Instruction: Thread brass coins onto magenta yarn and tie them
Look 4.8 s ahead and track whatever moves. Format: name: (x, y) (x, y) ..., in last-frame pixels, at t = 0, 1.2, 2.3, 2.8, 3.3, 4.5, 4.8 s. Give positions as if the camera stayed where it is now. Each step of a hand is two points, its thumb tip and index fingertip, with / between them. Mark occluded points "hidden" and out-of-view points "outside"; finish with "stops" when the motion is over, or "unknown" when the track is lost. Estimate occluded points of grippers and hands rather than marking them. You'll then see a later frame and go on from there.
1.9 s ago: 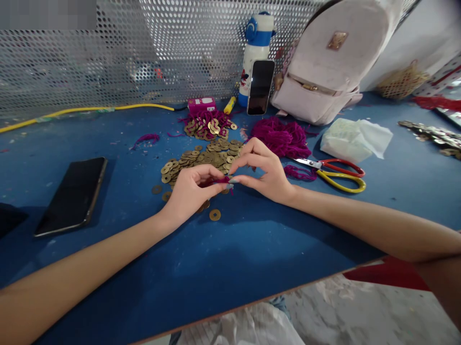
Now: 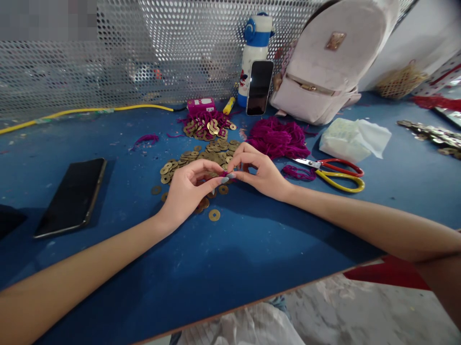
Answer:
left hand: (229, 180)/(223, 174) (223, 176)/(221, 174) (223, 175)/(223, 175) (222, 173)/(222, 174) (224, 176)/(222, 174) (221, 174)/(222, 176) (220, 178)/(223, 173)

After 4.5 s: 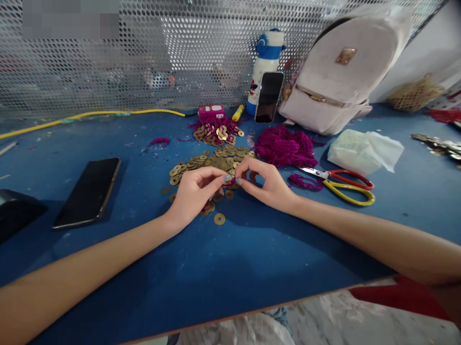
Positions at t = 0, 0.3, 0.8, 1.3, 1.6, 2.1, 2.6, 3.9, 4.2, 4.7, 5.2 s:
brass coins strung on magenta yarn: (220, 191) (221, 191) (222, 191) (217, 190) (213, 190) (209, 192) (210, 192) (217, 190) (219, 189) stops
left hand: (229, 178)/(230, 180) (227, 182)/(231, 177) (228, 183)/(233, 181) (225, 175)/(227, 177) (222, 172)/(221, 175) (217, 167)/(214, 168) (219, 167)/(218, 169) (233, 186)/(233, 191) (227, 184)/(228, 189) (228, 184)/(231, 189) (233, 181)/(231, 192)
right hand: (239, 180)/(237, 181) (238, 181)/(237, 182) (235, 180)/(237, 183) (234, 182)/(235, 178) (236, 182)/(230, 178) (239, 181)/(230, 181) (239, 179)/(233, 182) (236, 178)/(239, 182) (236, 177)/(239, 180) (237, 176)/(240, 179) (239, 169)/(240, 177)

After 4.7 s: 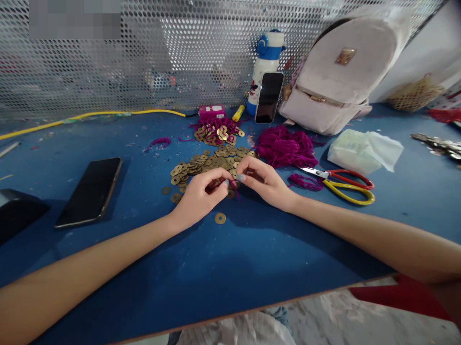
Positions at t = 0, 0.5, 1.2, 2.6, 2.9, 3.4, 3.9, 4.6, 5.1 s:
red and yellow handled scissors: (339, 183) (339, 183) (339, 183) (337, 251) (328, 245) (311, 234) stops
brass coins strung on magenta yarn: (220, 189) (223, 189) (222, 191) (224, 189) (221, 190) (221, 192) (221, 195) (221, 198) (221, 200)
single brass coin: hidden hidden hidden (280, 209) (273, 206) (259, 201) stops
left hand: (229, 184)/(232, 188) (234, 181)/(231, 191) (234, 187)/(237, 194) (229, 178)/(235, 175) (231, 180)/(236, 178) (234, 183)/(238, 175) (236, 187)/(228, 169) (240, 193)/(236, 188) (240, 189)/(230, 171)
right hand: (238, 175)/(241, 179) (240, 169)/(241, 177) (275, 180)/(273, 180) (348, 255)/(314, 258) unknown

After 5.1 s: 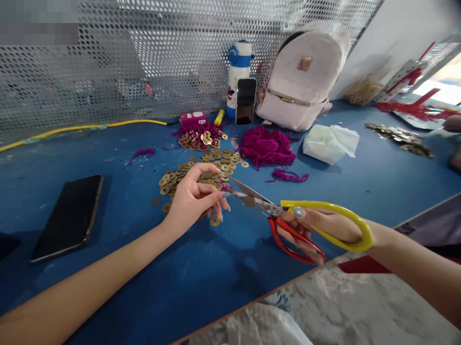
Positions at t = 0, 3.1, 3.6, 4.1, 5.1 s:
red and yellow handled scissors: (297, 221) hidden hidden hidden (275, 226)
single brass coin: (249, 201) hidden hidden hidden (233, 199)
left hand: (230, 191)/(219, 175) (242, 209)/(239, 208) (243, 212)/(239, 213) stops

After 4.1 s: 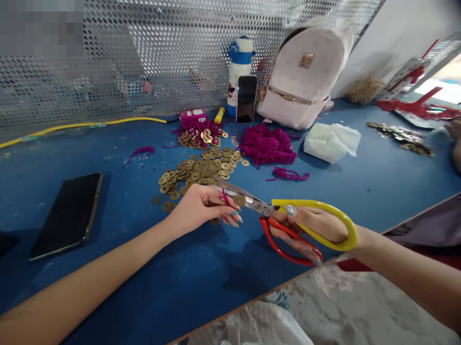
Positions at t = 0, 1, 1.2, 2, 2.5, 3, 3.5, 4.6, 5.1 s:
red and yellow handled scissors: hidden (275, 225) (272, 226) (278, 210) (323, 215) (314, 227) (332, 223) (323, 215) (318, 216)
brass coins strung on magenta yarn: (217, 206) (216, 206) (216, 206) (214, 208) (212, 209) (212, 209) (220, 205) (216, 126) hidden
single brass coin: hidden (233, 198) (231, 198) (238, 189) (298, 174) (282, 190) (303, 184) (297, 175) (295, 176)
short piece of magenta yarn: hidden hidden hidden (222, 197) (223, 173) (139, 146) hidden hidden hidden
left hand: (241, 211)/(237, 213) (240, 208)/(236, 212) (239, 210)/(235, 212) (238, 207)/(237, 208) (217, 182)/(226, 167) (138, 141)/(144, 116) (218, 205)/(217, 200) (216, 117)/(218, 114) (296, 183)/(287, 181)

